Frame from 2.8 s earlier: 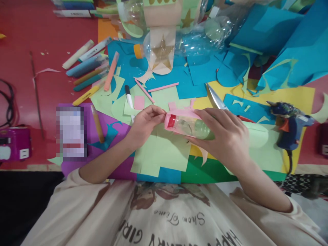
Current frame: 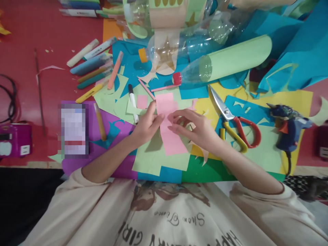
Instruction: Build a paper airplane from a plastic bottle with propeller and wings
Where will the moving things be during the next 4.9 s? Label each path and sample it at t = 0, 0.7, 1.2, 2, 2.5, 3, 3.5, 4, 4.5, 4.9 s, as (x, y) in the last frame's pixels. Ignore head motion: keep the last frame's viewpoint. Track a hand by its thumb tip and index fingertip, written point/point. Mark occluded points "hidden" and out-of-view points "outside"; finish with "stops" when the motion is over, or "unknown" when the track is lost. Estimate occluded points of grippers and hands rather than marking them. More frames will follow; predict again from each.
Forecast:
wide pink paper strip: (169, 124) (181, 117) (181, 117) (181, 117) (178, 119) (177, 119) (176, 119) (178, 119) (177, 123) (177, 118)
white marker with black tip: (133, 104) (129, 103) (146, 108) (186, 120) (221, 97) (239, 87) (257, 84) (216, 111) (213, 113) (231, 122)
black marker cap: (130, 89) (128, 86) (150, 94) (200, 113) (211, 90) (204, 89) stops
right hand: (172, 126)/(170, 120) (194, 110)/(189, 109) (198, 109)/(194, 107) (192, 118)/(186, 120) (212, 95)/(204, 101) (233, 89)/(233, 70) (249, 85)/(219, 93) (211, 100)/(203, 107) (197, 110)/(196, 111) (216, 113)/(214, 120)

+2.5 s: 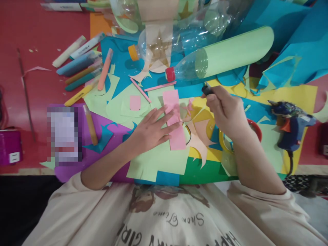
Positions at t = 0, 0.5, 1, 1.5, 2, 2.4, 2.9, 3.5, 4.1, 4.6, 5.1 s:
white marker with black tip: (218, 98) (237, 85) (258, 84) (213, 113) (209, 115) (229, 127) (192, 128) (190, 126) (197, 123) (201, 123) (202, 124)
black marker cap: (207, 90) (200, 88) stops
left hand: (169, 135)/(180, 124) (168, 139)/(173, 132) (168, 140)/(172, 133) (166, 140)/(171, 134) (174, 148)/(176, 139) (173, 147)/(174, 140) (172, 145)/(172, 140) (172, 144)/(174, 139) stops
right hand: (208, 95)/(200, 101) (231, 88)/(231, 66) (248, 83)/(215, 93) (207, 100)/(199, 107) (193, 111)/(192, 112) (213, 115)/(210, 123) (178, 125)/(178, 125) (177, 122)/(176, 124) (181, 118)/(182, 122) (185, 117)/(189, 124) (187, 120)/(194, 126)

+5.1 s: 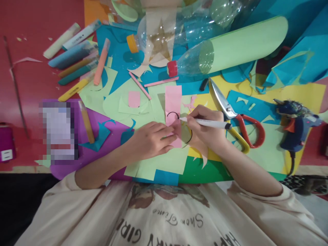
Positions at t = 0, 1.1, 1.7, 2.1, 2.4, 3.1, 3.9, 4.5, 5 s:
wide pink paper strip: (174, 117) (173, 116) (173, 117) (173, 117) (173, 117) (175, 108) (173, 103) stops
white marker with black tip: (205, 123) (192, 122) (196, 125) (201, 124) (204, 122) (232, 122) (205, 114) (209, 116) (199, 120)
left hand: (171, 142)/(175, 138) (172, 144)/(174, 139) (172, 144)/(173, 139) (172, 143)/(173, 139) (172, 143)/(172, 140) (171, 137)/(175, 129) (167, 132)/(170, 126) (166, 130)/(169, 124) (166, 129)/(169, 124)
right hand: (188, 118)/(195, 125) (178, 120)/(177, 122) (180, 123)/(182, 128) (185, 123)/(186, 129) (187, 121)/(190, 128) (220, 112)/(211, 110) (186, 109)/(188, 112) (190, 111)/(192, 116) (182, 118)/(179, 116)

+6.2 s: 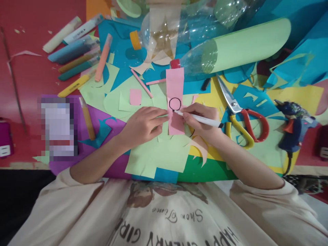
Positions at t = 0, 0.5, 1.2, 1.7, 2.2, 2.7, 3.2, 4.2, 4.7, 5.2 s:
white marker with black tip: (198, 118) (197, 122) (198, 125) (200, 125) (219, 116) (210, 116) (202, 117) (208, 125) (206, 128) (202, 133)
left hand: (162, 123)/(169, 121) (157, 121)/(169, 119) (158, 121)/(169, 120) (158, 121)/(168, 120) (164, 125)/(168, 120) (170, 138)/(176, 125) (172, 138)/(175, 123) (170, 137)/(175, 126) (169, 136)/(175, 127) (172, 137)/(172, 128)
right hand: (182, 114)/(181, 116) (180, 119)/(177, 124) (177, 127)/(178, 132) (181, 126)/(193, 133) (197, 114)/(199, 125) (192, 110)/(189, 112) (183, 113)/(184, 116) (188, 120)/(194, 129) (186, 124)/(194, 133) (184, 130)/(189, 137)

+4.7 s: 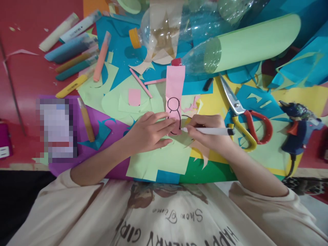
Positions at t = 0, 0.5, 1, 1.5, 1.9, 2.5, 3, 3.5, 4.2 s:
wide pink paper strip: (174, 102) (174, 102) (171, 110) (174, 124) (178, 132) stops
white marker with black tip: (208, 131) (204, 135) (229, 121) (225, 120) (219, 121) (204, 125) (204, 125) (201, 124) (200, 121)
left hand: (170, 138)/(176, 128) (173, 139)/(173, 130) (168, 138)/(175, 132) (170, 139)/(175, 127) (169, 146)/(176, 134) (170, 148)/(176, 135) (169, 147)/(178, 134) stops
right hand: (187, 126)/(196, 135) (185, 132)/(190, 140) (205, 115)/(207, 123) (203, 116)/(203, 122) (197, 119)/(198, 125) (184, 121)/(189, 131) (183, 120)/(188, 131) (182, 119)/(183, 127) (181, 115)/(182, 121)

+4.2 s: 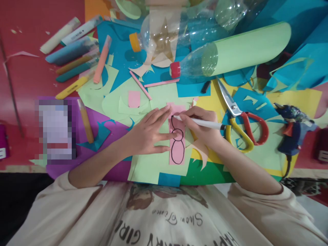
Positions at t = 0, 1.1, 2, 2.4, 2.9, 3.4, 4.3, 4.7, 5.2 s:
wide pink paper strip: (178, 134) (177, 134) (177, 134) (177, 134) (175, 133) (176, 133) (175, 128) stops
white marker with black tip: (199, 122) (202, 117) (207, 117) (221, 118) (207, 117) (210, 117) (205, 126) (206, 123) (206, 119)
right hand: (180, 116)/(181, 122) (185, 110)/(186, 115) (190, 109)/(195, 116) (200, 107)/(202, 116) (190, 109)/(192, 116) (192, 110)/(198, 120) (185, 120)/(193, 130) (187, 116)/(193, 126) (188, 111)/(191, 120)

